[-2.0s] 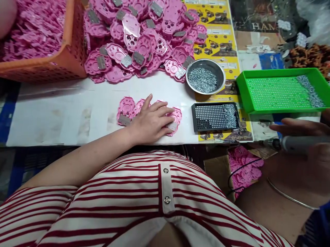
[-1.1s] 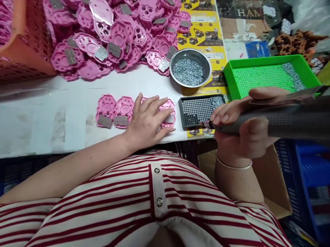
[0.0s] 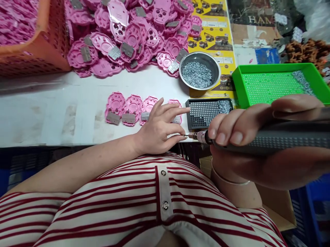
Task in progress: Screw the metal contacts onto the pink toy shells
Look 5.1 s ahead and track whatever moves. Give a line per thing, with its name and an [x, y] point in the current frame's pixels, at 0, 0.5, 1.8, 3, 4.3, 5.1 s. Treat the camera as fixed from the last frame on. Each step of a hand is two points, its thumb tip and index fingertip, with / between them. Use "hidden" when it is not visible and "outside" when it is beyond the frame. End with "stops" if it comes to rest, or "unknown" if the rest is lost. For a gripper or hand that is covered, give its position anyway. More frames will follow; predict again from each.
grey electric screwdriver: [271, 137] [263, 132] [248, 121] [249, 105] [239, 106] hidden
pink toy shell with metal contact: [174, 113] [173, 114] [175, 113] [175, 111] [179, 118] [177, 118]
left hand: [184, 135]/[183, 130] [177, 120]/[173, 117] [176, 121]/[175, 117] [178, 117]/[176, 111] [179, 125]/[180, 122] [179, 124]/[177, 120]

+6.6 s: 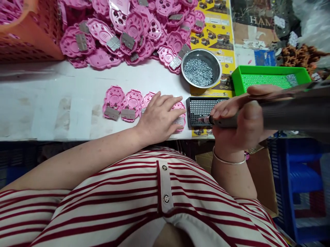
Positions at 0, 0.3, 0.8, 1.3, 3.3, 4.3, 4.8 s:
grey electric screwdriver: [271, 115] [273, 128] [260, 131] [251, 122] [249, 111] [267, 109] [268, 130]
left hand: [181, 123]/[186, 112] [189, 128]/[190, 127] [186, 129]/[183, 126] [179, 127]/[181, 116] [179, 127]/[181, 118] [181, 129]/[181, 117] [188, 126]/[192, 123]

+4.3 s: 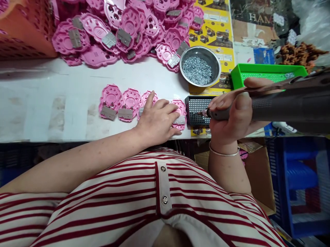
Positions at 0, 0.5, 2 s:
grey electric screwdriver: [268, 108] [271, 131] [270, 135]
left hand: [180, 128]/[179, 117] [187, 126]/[191, 122] [183, 127]/[186, 129]
right hand: [238, 96]/[248, 83] [233, 105]/[269, 65] unknown

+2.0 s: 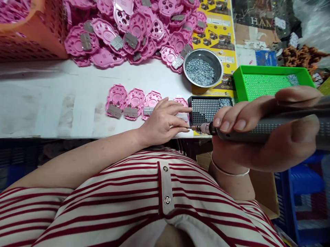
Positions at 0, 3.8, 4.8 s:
grey electric screwdriver: [271, 127] hidden [236, 103]
left hand: [187, 126]/[189, 128] [180, 135]/[177, 134] [184, 126]/[180, 114]

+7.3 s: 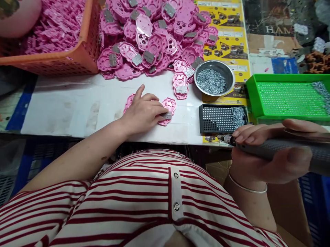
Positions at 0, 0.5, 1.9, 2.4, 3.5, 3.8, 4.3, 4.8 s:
grey electric screwdriver: [281, 151] [305, 133] [289, 137] [289, 138] [270, 124] [267, 120] [269, 116] [286, 115]
pink toy shell with metal contact: [167, 112] [185, 122] [185, 121] [186, 121] [190, 123] stops
left hand: [163, 115]/[170, 113] [184, 126]/[188, 121] [187, 125]/[184, 124] [185, 123]/[185, 119] [189, 128]/[190, 125] stops
right hand: [296, 151]/[293, 122] [287, 120]/[287, 104] [299, 134]/[289, 111] [289, 130]/[287, 109] [235, 122]/[237, 99] [229, 116]/[226, 97] [231, 122]/[234, 93] [261, 105]/[260, 92]

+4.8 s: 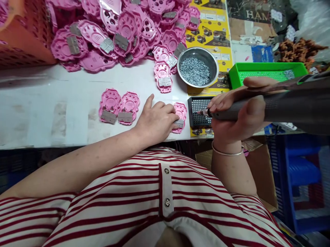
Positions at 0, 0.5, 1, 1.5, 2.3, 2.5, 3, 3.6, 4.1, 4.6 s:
grey electric screwdriver: [271, 106] [270, 103] [281, 133] hidden [280, 150] [267, 141] [254, 122] [254, 124] hidden hidden
left hand: [175, 122]/[176, 120] [175, 123]/[177, 120] [184, 122]/[191, 113] [191, 127]/[189, 128] [181, 124]/[179, 126] [175, 127]/[174, 128] [177, 128]/[175, 129] [176, 128]/[174, 128] [180, 131]/[176, 131] [176, 129]/[176, 132]
right hand: [246, 96]/[245, 82] [235, 100]/[236, 81] [310, 130]/[292, 104] unknown

